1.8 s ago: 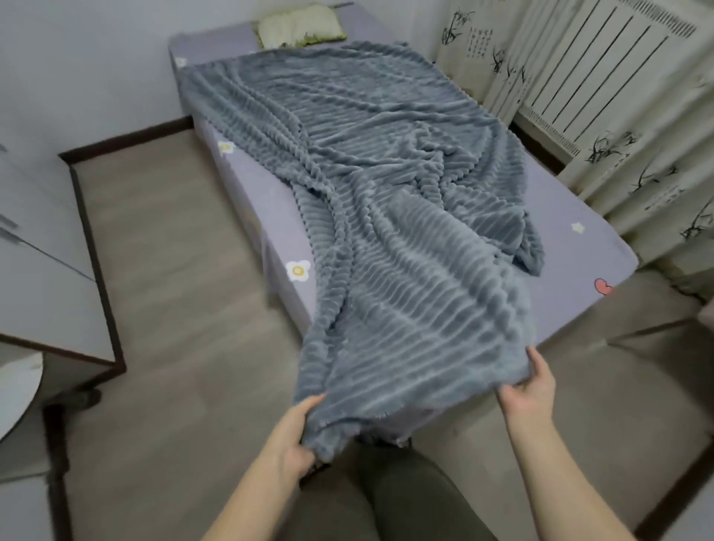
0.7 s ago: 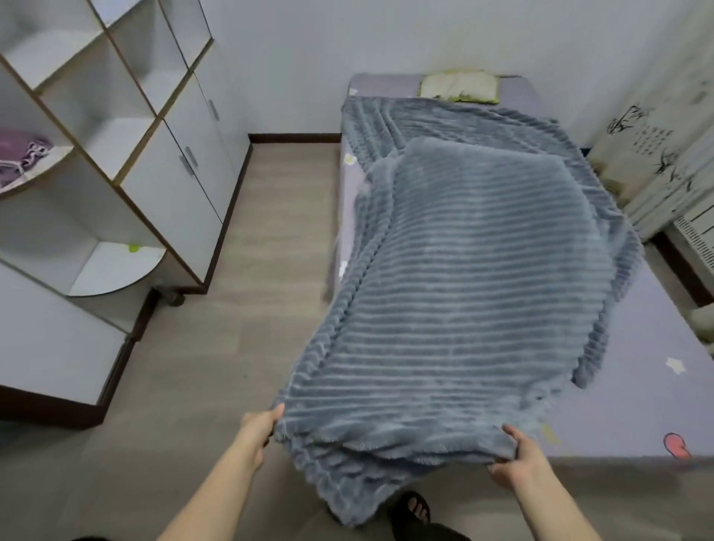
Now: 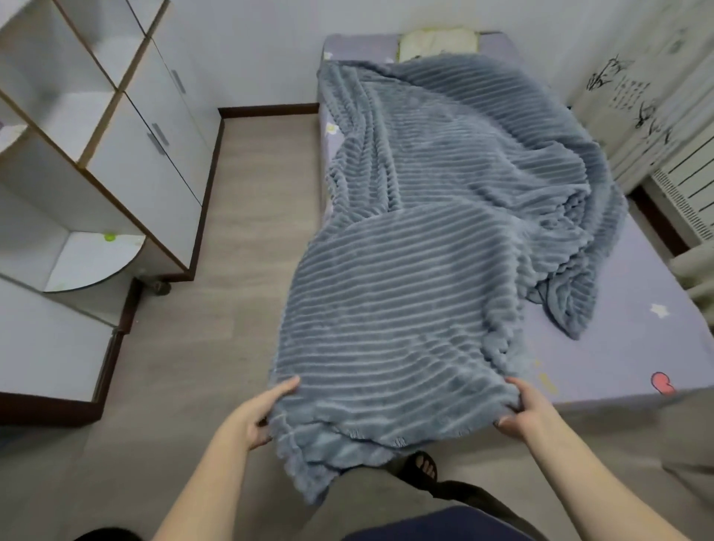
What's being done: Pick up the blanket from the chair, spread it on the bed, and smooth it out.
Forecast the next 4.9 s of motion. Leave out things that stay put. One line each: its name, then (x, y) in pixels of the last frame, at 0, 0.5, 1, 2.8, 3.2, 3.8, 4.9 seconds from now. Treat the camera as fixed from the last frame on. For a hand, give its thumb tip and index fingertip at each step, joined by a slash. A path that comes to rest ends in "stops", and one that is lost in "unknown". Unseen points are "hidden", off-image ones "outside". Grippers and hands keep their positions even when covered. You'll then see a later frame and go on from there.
gray ribbed blanket: (446, 223) (444, 219) (444, 201) (672, 200) (632, 172) (645, 154) outside
left hand: (305, 384)/(305, 400) (265, 343)/(249, 349) (390, 368)/(395, 372) (627, 341)/(638, 324) outside/(688, 290) (703, 246)/(695, 241) outside
right hand: (492, 379)/(485, 383) (488, 353)/(472, 348) (459, 321)/(447, 317) outside outside/(712, 253) outside/(713, 213) outside

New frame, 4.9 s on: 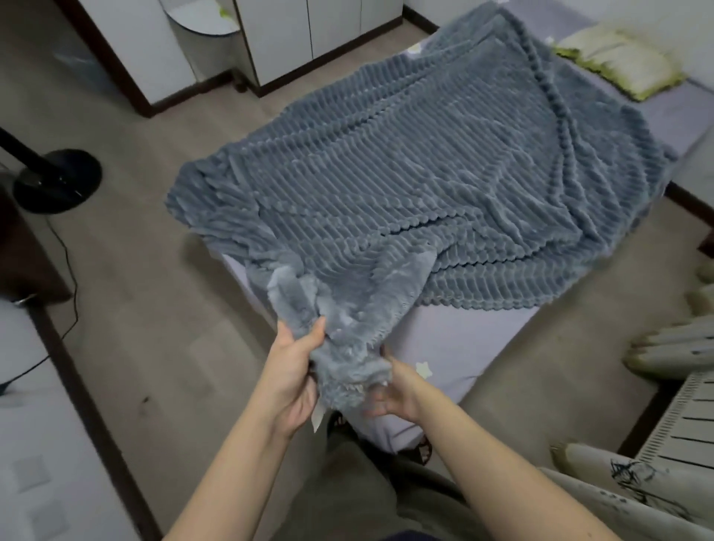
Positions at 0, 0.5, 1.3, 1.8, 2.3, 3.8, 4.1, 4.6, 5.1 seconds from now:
gray ribbed blanket: (430, 184) (446, 201) (553, 227) (484, 240) (476, 242) (509, 200) (521, 179) (533, 181) (595, 155)
left hand: (328, 320)/(315, 286) (290, 386)/(275, 352) (271, 496)/(273, 463) (352, 520)/(354, 513) (340, 533)/(332, 515) (472, 383)/(473, 392) (465, 425)/(468, 433) (547, 373)/(531, 366) (629, 269)/(636, 270)
right hand: (375, 346)/(348, 366) (466, 306)/(443, 308) (577, 252)/(541, 243) (548, 359)/(535, 358) (543, 372)/(529, 368) (486, 331)/(471, 335) (554, 268)/(531, 275) (647, 273)/(630, 278) (646, 243)/(629, 248)

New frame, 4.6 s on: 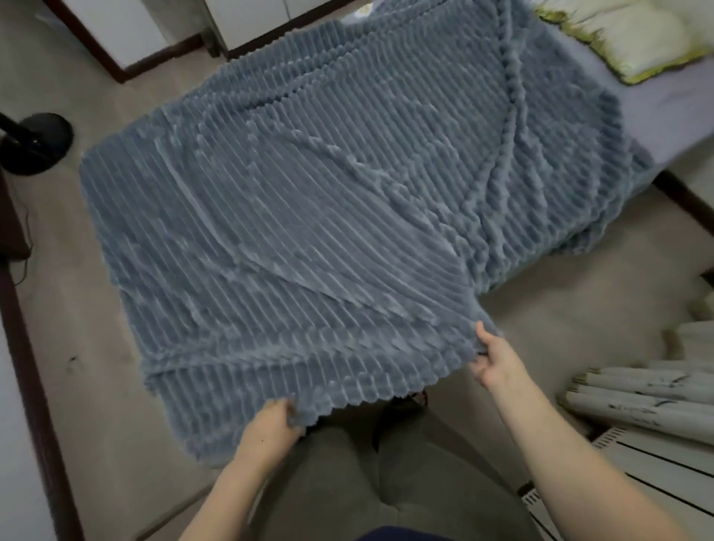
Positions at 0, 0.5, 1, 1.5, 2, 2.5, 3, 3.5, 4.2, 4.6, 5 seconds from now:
gray ribbed blanket: (346, 195) (390, 172) (396, 139) (443, 103) (495, 81) (454, 89) (482, 73) (528, 68) (557, 91) (594, 70) (660, 10)
left hand: (302, 421)/(298, 408) (415, 319)/(416, 322) (409, 311)/(414, 306) (529, 206)/(523, 207) (552, 174)/(555, 175) (482, 198)/(480, 199) (616, 130)/(602, 146) (627, 154)/(608, 159) (673, 163)/(645, 170) (692, 165)/(697, 155) outside/(684, 160)
right hand: (469, 322)/(459, 322) (449, 289)/(435, 291) (519, 221)/(523, 222) (547, 232)/(529, 215) (606, 209)/(608, 209) (654, 151)/(644, 159) (637, 145)/(616, 146) (670, 127)/(663, 130) (645, 127)/(631, 139) outside outside

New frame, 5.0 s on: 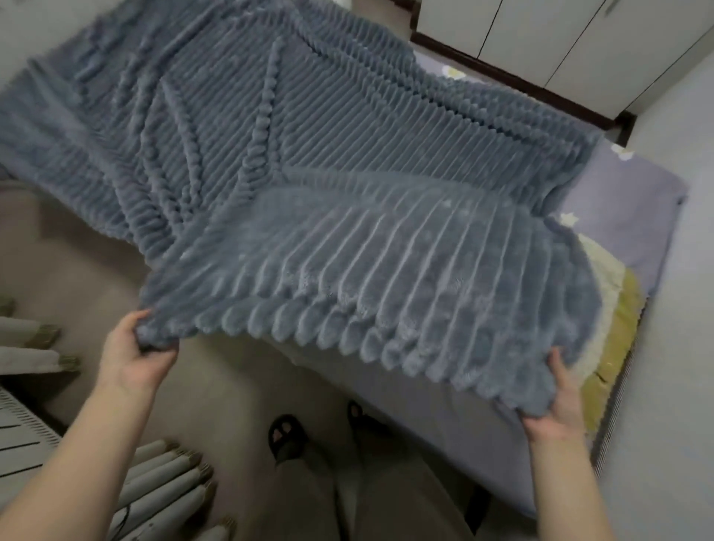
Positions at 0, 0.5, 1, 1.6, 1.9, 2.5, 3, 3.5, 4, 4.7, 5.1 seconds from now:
gray ribbed blanket: (296, 173) (336, 240) (344, 247) (359, 252) (368, 251) (356, 245) (338, 242) (284, 218) (231, 185) (191, 149) (144, 135)
left hand: (163, 303)/(166, 294) (245, 377)/(243, 373) (231, 390)/(231, 390) (361, 389)/(361, 357) (361, 402)/(366, 370) (367, 406)/(373, 390) (324, 375)/(330, 367) (208, 388)/(215, 379) (146, 316)/(149, 309) (114, 217)/(120, 224) outside/(2, 241)
right hand: (540, 345)/(506, 330) (468, 420)/(461, 421) (448, 441)/(462, 451) (501, 299)/(515, 276) (525, 307)/(525, 302) (453, 380)/(477, 380) (384, 399)/(387, 400) (269, 351)/(261, 325) (181, 273)/(178, 261) (128, 266)/(127, 261) (119, 210)/(137, 206)

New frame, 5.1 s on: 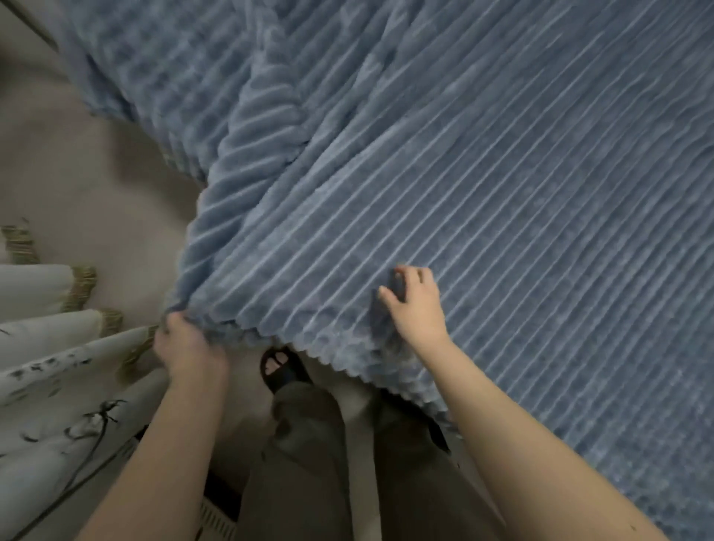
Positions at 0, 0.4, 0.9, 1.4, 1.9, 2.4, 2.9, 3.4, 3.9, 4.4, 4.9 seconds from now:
gray ribbed blanket: (469, 167) (432, 135) (399, 49) outside outside outside outside outside outside outside outside
left hand: (187, 311)/(186, 305) (207, 280)/(211, 283) (162, 234)/(167, 231) (148, 71)/(141, 89) outside outside outside outside outside outside outside
right hand: (381, 286)/(394, 271) (363, 283)/(359, 291) (244, 151)/(280, 144) (216, 114)/(221, 108) (160, 42)/(186, 58) (95, 3)/(120, 20) outside outside outside outside outside

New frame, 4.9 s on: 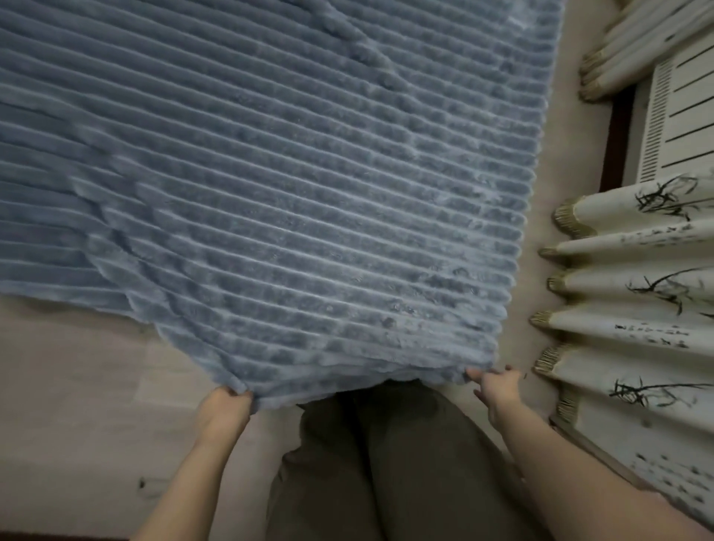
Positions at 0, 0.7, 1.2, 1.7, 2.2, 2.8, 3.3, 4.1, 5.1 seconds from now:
gray ribbed blanket: (301, 145) (303, 122) (270, 103) (187, 82) (77, 78) (72, 4) (83, 9) outside outside
left hand: (247, 387)/(250, 403) (257, 375)/(247, 383) (232, 349)/(209, 314) (54, 322)/(35, 309) outside outside outside outside outside
right hand: (466, 369)/(494, 365) (432, 367)/(439, 380) (344, 282)/(357, 244) (113, 315)/(123, 256) (18, 313)/(29, 304) (57, 286)/(46, 264) outside outside outside

